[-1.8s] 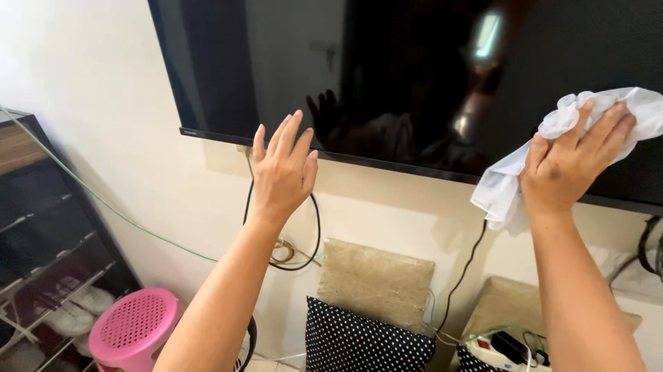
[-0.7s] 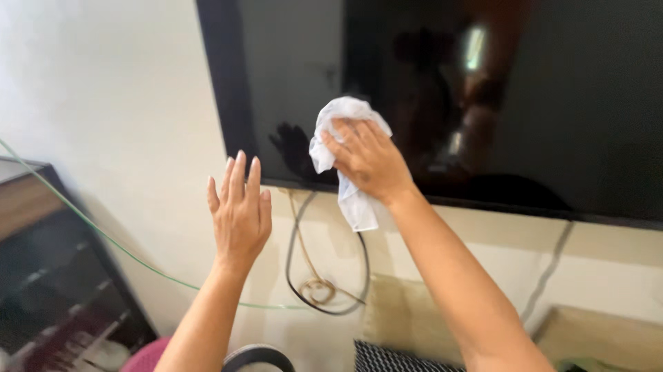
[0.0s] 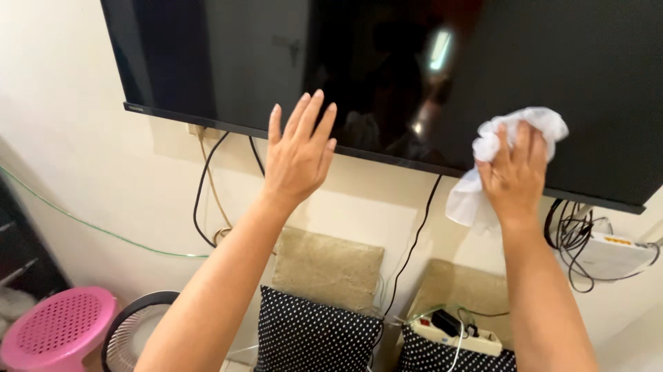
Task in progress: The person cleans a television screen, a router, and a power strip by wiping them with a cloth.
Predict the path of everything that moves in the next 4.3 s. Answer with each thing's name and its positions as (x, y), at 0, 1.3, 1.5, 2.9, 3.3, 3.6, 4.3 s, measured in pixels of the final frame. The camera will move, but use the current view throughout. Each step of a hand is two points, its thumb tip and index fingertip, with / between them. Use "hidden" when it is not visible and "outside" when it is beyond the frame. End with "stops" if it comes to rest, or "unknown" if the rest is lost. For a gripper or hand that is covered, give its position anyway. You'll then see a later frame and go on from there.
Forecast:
white cloth: (508, 153) (313, 66) (339, 90) (233, 40) (318, 84) (417, 113) (566, 108)
left hand: (331, 141)/(330, 105) (220, 76)/(212, 42) (242, 84)/(235, 48) (153, 66)/(142, 30) (221, 83)/(214, 46) (289, 95)/(286, 61) (301, 59)/(298, 14)
right hand: (478, 155)/(499, 128) (291, 80)/(284, 32) (322, 109)/(311, 68) (215, 50)/(195, 2) (306, 106)/(293, 64) (394, 129)/(399, 89) (546, 92)/(597, 63)

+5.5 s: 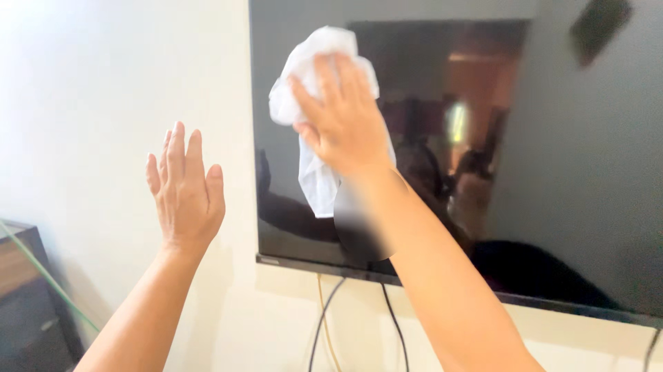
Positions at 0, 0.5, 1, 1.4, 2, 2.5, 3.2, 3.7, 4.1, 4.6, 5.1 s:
white cloth: (323, 103) (415, 215) outside outside (463, 110) (329, 178) (595, 246) outside (642, 144) (414, 139) (636, 149)
left hand: (216, 170)/(197, 136) (322, 218)/(306, 180) (492, 247)/(486, 201) (453, 220)/(453, 172) (246, 177)/(230, 132) (239, 206)/(221, 169) (451, 249)/(442, 204) (458, 237)/(464, 187) (290, 172)/(276, 124) (236, 163)/(217, 128) (414, 167)/(400, 121)
right hand: (301, 129)/(292, 80) (397, 234)/(389, 198) (627, 253)/(652, 209) outside (432, 103)/(468, 48) (310, 189)/(301, 148) (561, 265)/(570, 223) outside (612, 122)/(658, 103) (382, 159)/(374, 108) (588, 161)/(609, 108)

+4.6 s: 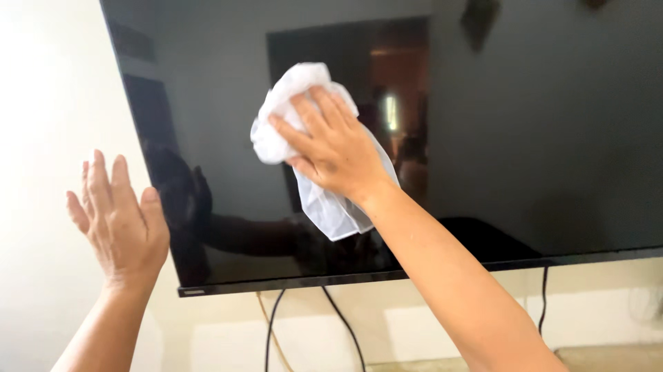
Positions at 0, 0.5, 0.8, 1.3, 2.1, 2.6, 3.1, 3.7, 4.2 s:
white cloth: (314, 139) (477, 121) (597, 112) (595, 120) (288, 114) (378, 132) (607, 91) (613, 105) (344, 51)
left hand: (150, 190)/(122, 159) (321, 164)/(300, 126) (415, 169)/(406, 129) (340, 177)/(329, 134) (115, 181)/(77, 144) (237, 155)/(203, 115) (469, 150)/(468, 101) (354, 156)/(346, 108) (142, 148)/(99, 109)
right hand: (291, 162)/(272, 118) (450, 135)/(452, 93) (566, 107)/(591, 66) (583, 101)/(620, 81) (263, 128)/(248, 86) (359, 153)/(343, 115) (576, 84)/(608, 46) (614, 88)/(662, 64) (313, 59)/(329, 3)

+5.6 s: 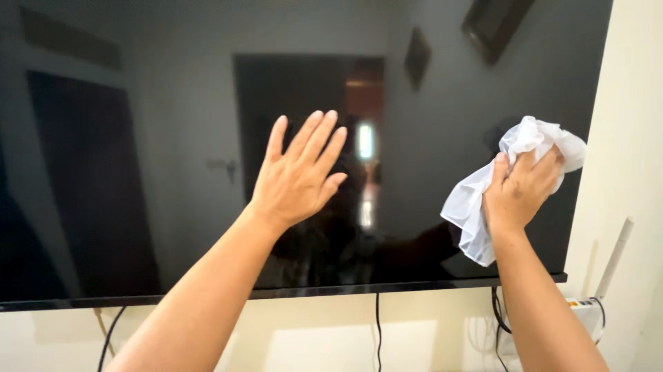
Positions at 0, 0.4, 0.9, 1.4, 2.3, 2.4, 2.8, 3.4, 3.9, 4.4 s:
white cloth: (513, 178) (424, 171) (167, 157) (267, 202) (453, 233) (409, 243) (203, 256) (123, 261) (171, 264) (99, 263)
left hand: (343, 175)/(342, 128) (230, 168)/(217, 120) (9, 200)/outside (178, 190)/(156, 149) (311, 241)/(306, 200) (281, 251)/(274, 209) (97, 288)/(84, 247) (43, 338)/(25, 300) (59, 358)/(41, 318) (31, 366)/(11, 328)
right hand: (499, 159)/(532, 137) (401, 153)/(430, 128) (143, 161)/(130, 118) (251, 220)/(231, 181) (423, 244)/(432, 213) (385, 266)/(383, 232) (190, 297)/(165, 259) (135, 280)/(84, 266) (171, 289)/(127, 278) (89, 285)/(57, 271)

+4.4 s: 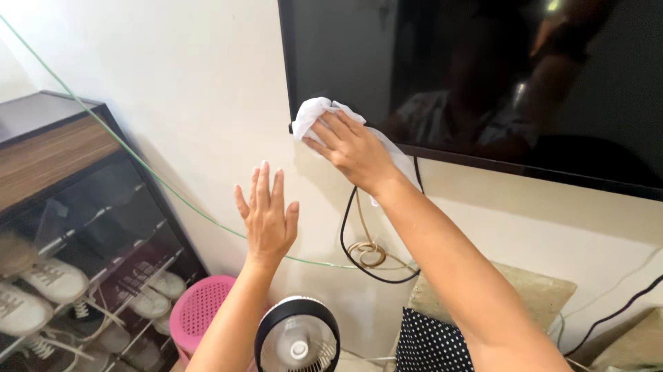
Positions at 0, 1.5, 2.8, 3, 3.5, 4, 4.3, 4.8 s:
white cloth: (334, 129) (631, 227) outside outside outside outside outside outside
left hand: (295, 201)/(278, 172) (494, 254)/(491, 219) outside outside outside outside outside outside
right hand: (327, 148)/(306, 132) (633, 238)/(616, 203) outside outside outside outside outside outside

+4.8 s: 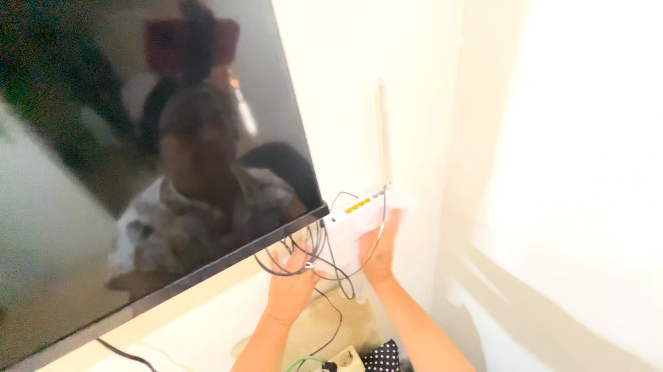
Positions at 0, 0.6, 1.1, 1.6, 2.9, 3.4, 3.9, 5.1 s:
white cloth: (371, 232) (347, 251) (339, 250) (345, 250) (362, 240) (370, 233) (371, 239) (373, 243)
left hand: (321, 273)/(310, 255) (304, 279)/(303, 262) (280, 286)/(276, 262) (293, 286)/(295, 261) (315, 276)/(317, 254) (349, 302)/(376, 284) (348, 257)/(352, 230) (345, 241)/(358, 210)
right hand: (365, 238)/(372, 226) (327, 271)/(328, 248) (314, 270)/(321, 246) (331, 268)/(336, 250) (358, 228)/(385, 204) (357, 229)/(385, 204) (362, 231)/(387, 205) (392, 207)/(396, 203)

